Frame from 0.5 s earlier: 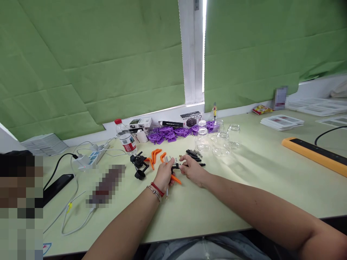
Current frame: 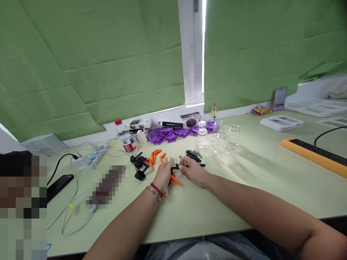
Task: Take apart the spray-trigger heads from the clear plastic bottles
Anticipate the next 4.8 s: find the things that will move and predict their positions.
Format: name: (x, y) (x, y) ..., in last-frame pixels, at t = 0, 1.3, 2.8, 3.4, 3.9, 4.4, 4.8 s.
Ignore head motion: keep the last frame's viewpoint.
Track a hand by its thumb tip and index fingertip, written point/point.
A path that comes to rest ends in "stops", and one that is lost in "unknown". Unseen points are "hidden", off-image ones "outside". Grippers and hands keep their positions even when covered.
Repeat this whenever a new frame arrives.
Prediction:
black spray head with metal tube: (170, 173) (170, 172) (162, 175) (159, 175) (156, 174) stops
orange trigger lever: (176, 180) (175, 179) (164, 190) (155, 178) (151, 178) stops
black plastic plunger rod: (177, 167) (176, 167) (187, 170) (188, 171) (188, 170) (189, 169) (185, 170)
left hand: (173, 157)/(174, 166) (173, 157)/(174, 166) (170, 166)/(163, 173) (184, 174)/(183, 177) (181, 172)/(179, 178) (177, 171)/(177, 178) (176, 171)/(176, 178)
right hand: (179, 168)/(180, 164) (180, 168)/(179, 162) (190, 171)/(190, 171) (190, 171)/(189, 171) (192, 169)/(193, 170) (192, 171)/(195, 172) (183, 173)/(184, 173)

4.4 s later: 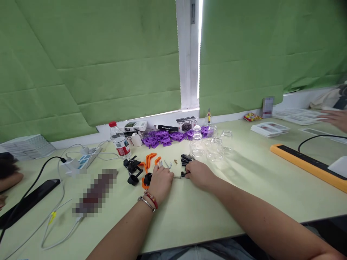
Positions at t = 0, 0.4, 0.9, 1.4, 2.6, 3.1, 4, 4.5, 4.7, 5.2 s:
black spray head with metal tube: (148, 179) (148, 179) (146, 179) (145, 180) (146, 180) (145, 180) (148, 179) (153, 181) (161, 184) (163, 189)
orange trigger lever: (144, 184) (144, 183) (142, 184) (141, 184) (142, 185) (141, 185) (150, 188) (158, 190) (162, 199) (157, 208)
small metal spring: (178, 177) (175, 175) (179, 169) (182, 163) (185, 151) (185, 152) (194, 157) hidden hidden hidden
left hand: (172, 176)/(172, 183) (170, 176)/(171, 183) (169, 175)/(170, 181) (167, 172)/(171, 174) (166, 175)/(170, 180) (166, 176)/(170, 180) (149, 161)/(152, 164) (158, 180)/(154, 180) (164, 187)/(161, 184) (163, 196)/(164, 180)
right hand: (187, 175)/(189, 177) (177, 178)/(179, 177) (176, 177)/(177, 178) (185, 165)/(182, 165) (185, 154)/(184, 149) (186, 153)/(183, 150) (196, 158)/(196, 156) (177, 178)/(174, 174) (171, 190)/(169, 180) (176, 199)/(172, 196)

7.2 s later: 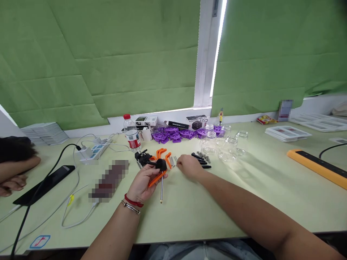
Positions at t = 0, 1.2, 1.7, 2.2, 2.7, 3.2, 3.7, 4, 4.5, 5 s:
black spray head with metal tube: (161, 165) (164, 166) (167, 169) (174, 173) (148, 157) (135, 162) (140, 165) (142, 167) (145, 169) (140, 167)
orange trigger lever: (156, 178) (159, 180) (164, 180) (170, 191) (181, 191) (160, 158) (159, 158) (160, 157) (163, 159) (163, 159)
small brass nozzle tip: (161, 201) (163, 203) (169, 206) (172, 215) (171, 181) hidden hidden hidden (154, 189) (157, 187)
left hand: (160, 170)/(160, 164) (163, 171)/(164, 164) (168, 169)/(167, 165) (181, 176)/(180, 171) (156, 158)/(150, 153) (135, 169)/(134, 157) (137, 168)/(135, 163) (139, 163)/(136, 161) (141, 164)/(141, 162) (149, 165)/(145, 164)
right hand: (180, 163)/(179, 166) (189, 158)/(187, 158) (199, 168)/(196, 169) (175, 183)/(174, 171) (183, 184)/(179, 177) (167, 155)/(162, 154) (167, 157)/(161, 155) (163, 162)/(158, 161) (156, 192)/(155, 190) (156, 190)/(158, 189)

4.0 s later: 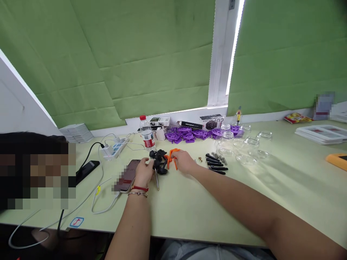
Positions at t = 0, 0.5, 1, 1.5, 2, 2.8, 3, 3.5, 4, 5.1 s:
black spray head with metal tube: (156, 165) (160, 167) (156, 165) (159, 162) (164, 164) (166, 162) (166, 163) (151, 161) hidden (153, 169)
small brass nozzle tip: hidden (169, 186) (171, 185) (186, 163) (188, 157) (191, 156) (190, 155) (197, 160) hidden hidden
left hand: (154, 161)/(151, 159) (156, 162)/(155, 160) (164, 163)/(159, 163) (168, 159)/(164, 160) (171, 158)/(170, 161) (171, 156)/(171, 161) (171, 156)/(171, 161) (157, 159)/(150, 159) unknown
right hand: (176, 161)/(171, 160) (170, 189)/(170, 188) (170, 187)/(172, 187) (183, 159)/(188, 165) (186, 156)/(189, 159) (189, 154)/(189, 157) (190, 156)/(190, 156) (202, 161)/(200, 163) (202, 158)/(200, 160) (240, 168)/(242, 173)

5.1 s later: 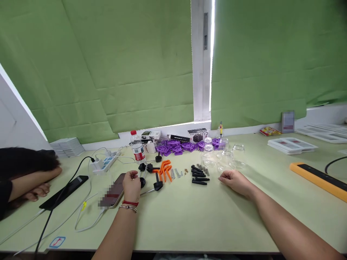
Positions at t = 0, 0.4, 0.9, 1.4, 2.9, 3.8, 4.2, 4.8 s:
black spray head with metal tube: (158, 186) (158, 186) (157, 183) (156, 163) (160, 169) (166, 171) stops
small brass nozzle tip: hidden hidden hidden hidden (185, 173) (191, 166) stops
left hand: (138, 179)/(137, 172) (143, 175)/(141, 169) (161, 184)/(163, 182) (155, 162)/(157, 161) (168, 165)/(165, 167) (173, 167)/(171, 170) stops
right hand: (219, 178)/(222, 183) (219, 179)/(221, 184) (219, 180)/(221, 184) (199, 182)/(195, 172) (188, 173)/(187, 177) (190, 165)/(192, 167) stops

